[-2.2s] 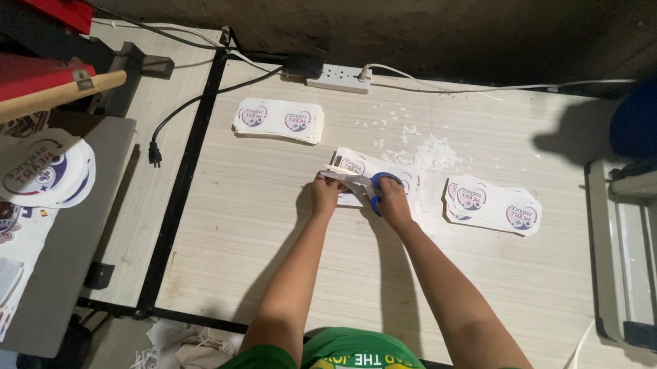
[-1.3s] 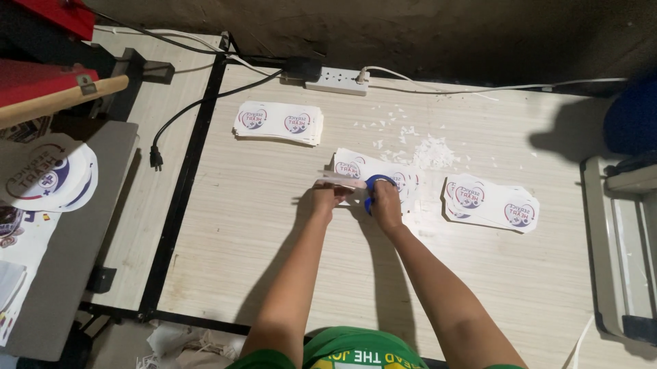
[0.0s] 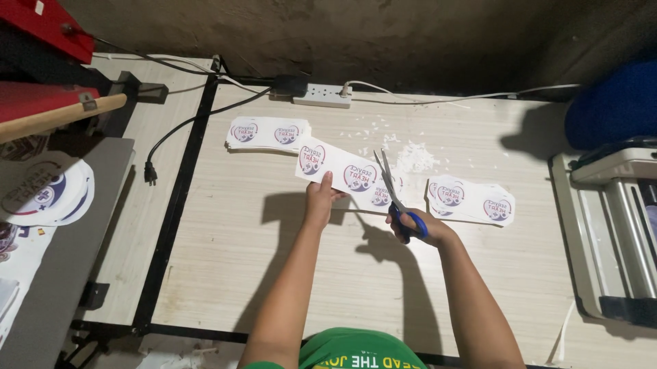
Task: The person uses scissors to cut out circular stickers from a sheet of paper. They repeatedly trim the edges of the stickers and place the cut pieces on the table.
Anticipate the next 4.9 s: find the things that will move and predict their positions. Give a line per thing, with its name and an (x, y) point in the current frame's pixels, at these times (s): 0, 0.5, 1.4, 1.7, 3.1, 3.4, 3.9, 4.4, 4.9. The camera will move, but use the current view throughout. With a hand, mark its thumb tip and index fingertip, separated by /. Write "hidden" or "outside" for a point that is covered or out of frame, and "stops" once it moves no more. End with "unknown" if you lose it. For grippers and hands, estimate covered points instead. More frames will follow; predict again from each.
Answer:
blue-handled scissors: (393, 197) (390, 193) (401, 180) (401, 181) (405, 183) (403, 181) (404, 184) (405, 169) (416, 167)
white sticker sheet with two round logos: (337, 168) (335, 167) (352, 185) (352, 185) (339, 161) (341, 161) (349, 165) (363, 186) (361, 190)
left hand: (328, 172)/(338, 172) (327, 170)/(338, 171) (348, 180)/(344, 165) (346, 180)/(343, 167) (336, 170)/(338, 170) (337, 171)/(338, 172) (340, 169)/(335, 164) (354, 182)/(354, 181) (351, 176)/(350, 182)
right hand: (405, 217)/(389, 222) (402, 212)/(388, 219) (410, 201)/(402, 206) (405, 204)/(403, 207) (418, 203)/(402, 208) (414, 203)/(404, 207) (410, 206)/(405, 210) (414, 193)/(406, 196) (410, 190)/(419, 196)

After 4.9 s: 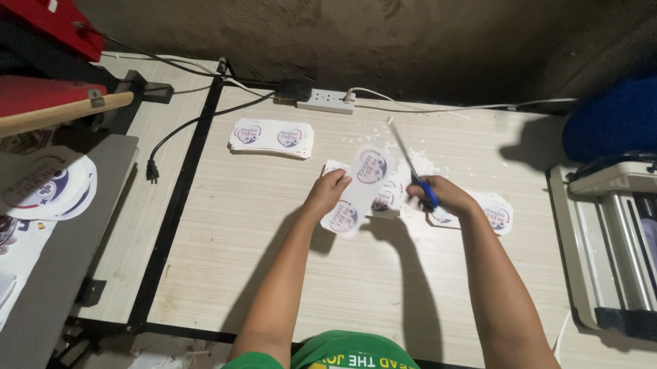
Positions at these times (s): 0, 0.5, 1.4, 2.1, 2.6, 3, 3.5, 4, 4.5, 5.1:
blue-handled scissors: (413, 170) (470, 162) (512, 181) (375, 171) (378, 167) (379, 165) (417, 165) (433, 156) (407, 160) (399, 165)
white sticker sheet with two round logos: (358, 192) (408, 189) (467, 183) stops
white sticker sheet with two round logos: hidden (354, 181) (354, 181) (354, 181) (362, 179) (359, 177) (371, 165) (392, 155) (348, 147) (343, 143)
left hand: (349, 178)/(348, 184) (373, 192)/(373, 184) (431, 196)/(434, 182) (344, 182)/(326, 167) (334, 174)/(332, 170) (328, 174)/(326, 173) (355, 158)/(352, 159) (370, 150)/(367, 153) (347, 153)/(350, 152) (342, 150)/(345, 147)
right hand: (407, 192)/(415, 199) (447, 178)/(451, 179) (505, 197)/(514, 190) (379, 188)/(382, 182) (371, 182)/(380, 177) (373, 183)/(381, 179) (399, 177)/(402, 175) (416, 162)/(418, 160) (395, 173)/(396, 173) (402, 182)/(396, 189)

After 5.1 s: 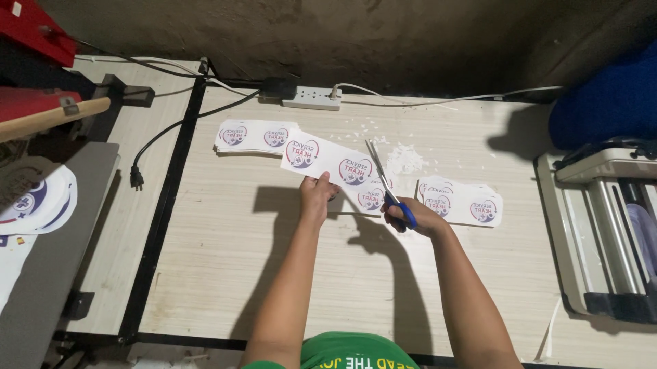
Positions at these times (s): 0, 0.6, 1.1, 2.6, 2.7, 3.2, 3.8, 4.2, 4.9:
blue-handled scissors: (386, 189) (394, 175) (407, 155) (395, 184) (397, 184) (396, 175) (396, 175) (397, 174) (413, 167)
white sticker sheet with two round logos: (328, 162) (346, 177) (364, 197) (329, 158) (347, 170) (355, 181) (356, 181) (355, 182) (372, 209)
left hand: (326, 172)/(330, 168) (334, 175)/(332, 165) (351, 189)/(354, 178) (329, 174)/(326, 167) (336, 179)/(328, 166) (340, 181)/(338, 169) (340, 181)/(339, 170) (340, 181)/(338, 170) (359, 206)/(363, 192)
right hand: (389, 209)/(383, 212) (397, 195)/(391, 199) (392, 179)/(397, 180) (395, 204)/(401, 211) (400, 202)/(395, 209) (400, 194)/(398, 202) (400, 196)/(397, 203) (401, 194)/(398, 202) (401, 188)/(406, 187)

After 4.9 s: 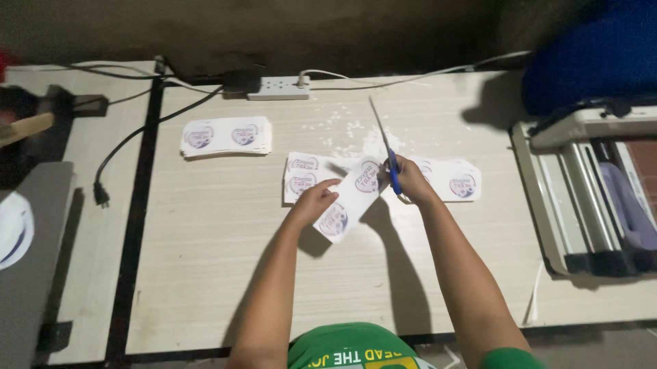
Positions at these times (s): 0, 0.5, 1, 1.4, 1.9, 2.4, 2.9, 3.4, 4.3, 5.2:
blue-handled scissors: (388, 150) (494, 171) (484, 169) (364, 179) (351, 188) (394, 171) (411, 159) (393, 153) (374, 178) (382, 174)
white sticker sheet with two round logos: (351, 198) (441, 180) (446, 184) stops
white sticker sheet with two round logos: (320, 182) (320, 182) (320, 182) (320, 182) (333, 189) (348, 159) (363, 157) (324, 170) (309, 162) (330, 173)
left hand: (338, 196)/(340, 181) (409, 190)/(410, 181) (381, 185)/(378, 176) (314, 199)/(292, 187) (304, 195)/(294, 190) (321, 162)/(314, 155) (331, 163)/(330, 151) (329, 175)/(327, 169) (314, 170)/(315, 163) (321, 176)/(313, 161)
right hand: (378, 173)/(383, 171) (472, 183)/(477, 183) (470, 183)/(481, 182) (370, 197)/(372, 183) (363, 208)/(365, 192) (377, 187)/(392, 180) (391, 168)/(392, 164) (369, 171)/(374, 165) (384, 199)/(371, 203) (392, 194)/(383, 200)

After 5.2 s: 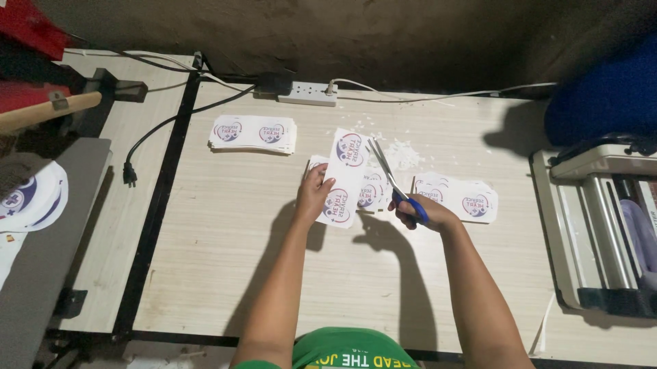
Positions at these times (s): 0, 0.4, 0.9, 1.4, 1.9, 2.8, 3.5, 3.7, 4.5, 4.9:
blue-handled scissors: (393, 184) (395, 180) (394, 177) (412, 155) (406, 155) (401, 180) (399, 178) (398, 178) (397, 179) (398, 163)
white sticker sheet with two round logos: (343, 178) (345, 178) (349, 180) (366, 193) (352, 159) (337, 155) (346, 186) (348, 186) (349, 188) (367, 217)
left hand: (334, 180)/(328, 166) (335, 179)/(331, 165) (339, 181)/(335, 166) (346, 186)/(353, 175) (342, 170)/(347, 175) (323, 166)/(329, 164) (330, 169)/(330, 164) (332, 169)/(332, 165) (333, 171)/(333, 165) (365, 195)/(366, 190)
right hand: (400, 204)/(391, 210) (401, 198)/(394, 205) (397, 195)/(392, 203) (395, 172)/(397, 174) (386, 174)/(386, 174) (407, 201)/(402, 206) (413, 202)/(398, 205) (410, 202)/(397, 205) (401, 203)/(398, 206) (389, 192)/(394, 187)

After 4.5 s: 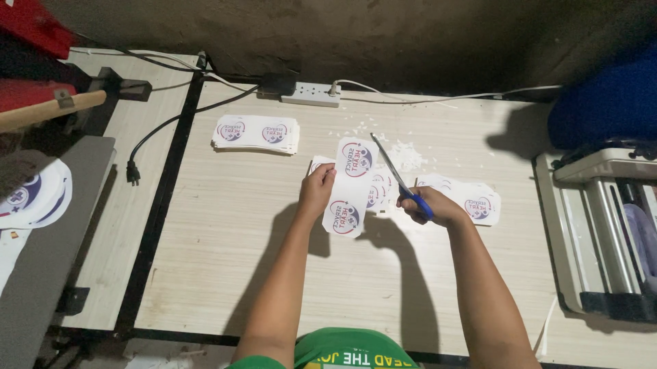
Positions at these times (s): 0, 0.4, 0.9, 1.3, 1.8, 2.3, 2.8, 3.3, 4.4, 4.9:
blue-handled scissors: (398, 180) (399, 164) (477, 173) (513, 177) (513, 181) (435, 171) (372, 181) (372, 178) (400, 165) (397, 193)
white sticker sheet with two round logos: (350, 189) (368, 217) (423, 198) (457, 194) (459, 193) (460, 200) stops
white sticker sheet with two round logos: hidden hidden (346, 194) (346, 194) (346, 194) (346, 194) (346, 194) (344, 198) (344, 172) (342, 165)
left hand: (334, 172)/(335, 166) (366, 195)/(367, 191) (387, 203)/(391, 195) (424, 193)/(428, 184) (431, 193)/(434, 181) (345, 187)/(341, 177) (311, 205)/(302, 198) (313, 203)/(309, 201) (336, 179)/(338, 178) (334, 173)/(339, 173)
right hand: (402, 204)/(399, 207) (390, 193)/(394, 189) (454, 189)/(459, 190) (493, 191)/(496, 191) (494, 193)/(503, 196) (428, 186)/(436, 178) (380, 202)/(382, 195) (377, 197)/(380, 193) (378, 179)/(380, 179) (394, 210)/(391, 216)

